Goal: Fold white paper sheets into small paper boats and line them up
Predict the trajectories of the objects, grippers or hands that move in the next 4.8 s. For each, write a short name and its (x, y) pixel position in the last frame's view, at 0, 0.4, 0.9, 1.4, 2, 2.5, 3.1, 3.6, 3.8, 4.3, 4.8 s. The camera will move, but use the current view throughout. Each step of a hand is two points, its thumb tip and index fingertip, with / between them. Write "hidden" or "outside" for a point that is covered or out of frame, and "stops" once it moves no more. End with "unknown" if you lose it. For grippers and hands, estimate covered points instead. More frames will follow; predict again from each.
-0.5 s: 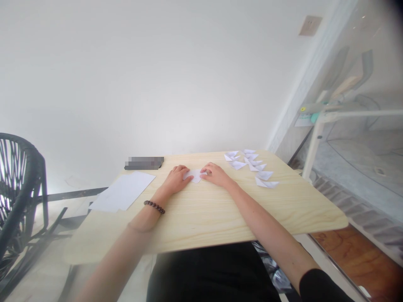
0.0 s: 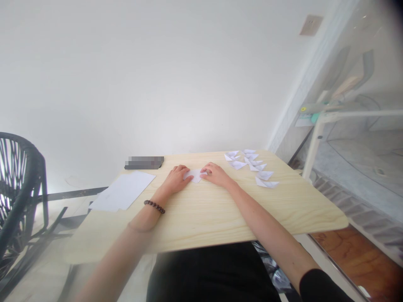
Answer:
right hand: (202, 176)/(202, 173) (202, 176)/(202, 173) (202, 176)/(201, 173) (202, 176)/(201, 173) (202, 176)/(202, 174) (203, 177)/(203, 173) (201, 175)/(202, 171) (204, 171)/(202, 170) (204, 169)/(201, 167) (204, 168)/(200, 165) (200, 174)/(199, 174)

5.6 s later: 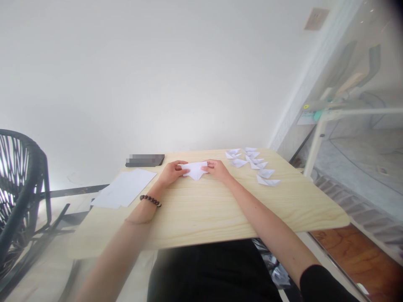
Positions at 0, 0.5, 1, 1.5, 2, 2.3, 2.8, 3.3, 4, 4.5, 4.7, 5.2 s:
left hand: (189, 171)/(189, 164) (186, 170)/(188, 166) (189, 171)/(188, 165) (189, 170)/(189, 165) (188, 171)/(189, 168) (189, 173)/(190, 171) (190, 173)/(191, 173) (190, 171)/(192, 172) (191, 172)/(192, 173) (191, 172)/(191, 172) stops

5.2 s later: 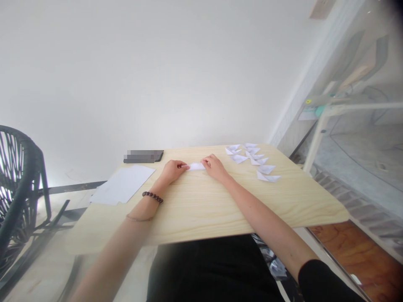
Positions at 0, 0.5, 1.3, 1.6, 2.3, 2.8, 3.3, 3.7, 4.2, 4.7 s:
left hand: (189, 167)/(187, 168) (189, 167)/(187, 168) (189, 168)/(187, 167) (189, 169)/(187, 167) (189, 169)/(196, 171) (191, 169)/(194, 169) stops
right hand: (203, 162)/(201, 163) (198, 167)/(201, 167) (199, 167)/(204, 165) (200, 167)/(204, 163) (202, 167)/(204, 164) (201, 168)/(201, 167) (199, 170)/(198, 166) (200, 168)/(198, 167) (196, 168)/(196, 167) (197, 166)/(195, 167)

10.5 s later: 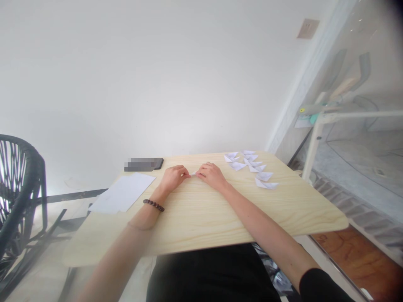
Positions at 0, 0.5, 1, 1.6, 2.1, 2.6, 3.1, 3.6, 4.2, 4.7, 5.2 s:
right hand: (198, 175)/(197, 176) (199, 177)/(198, 178) (199, 176)/(199, 171) (199, 176)/(198, 176) (197, 174)/(198, 178) (197, 177)/(197, 175) (198, 176)/(198, 173) (202, 171)/(201, 170) (202, 169)/(200, 166) (200, 172)/(197, 169) (200, 172)/(198, 173)

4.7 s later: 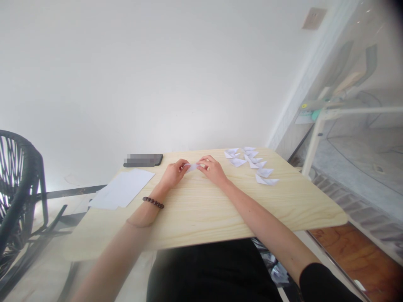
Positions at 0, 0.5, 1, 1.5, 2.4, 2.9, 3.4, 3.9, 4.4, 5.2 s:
partly folded white paper: (193, 166) (194, 166) (194, 166) (193, 166) (185, 176) (189, 181) (188, 184) stops
left hand: (190, 167)/(189, 165) (190, 167)/(191, 167) (191, 169)/(191, 166) (191, 168)/(191, 163) (190, 168)/(191, 173) (191, 170)/(193, 174) stops
right hand: (200, 168)/(197, 165) (199, 168)/(198, 169) (199, 167)/(199, 169) (198, 168)/(196, 161) (198, 171)/(193, 170) (199, 171)/(193, 172) (197, 174)/(196, 175) (198, 173)/(198, 180) stops

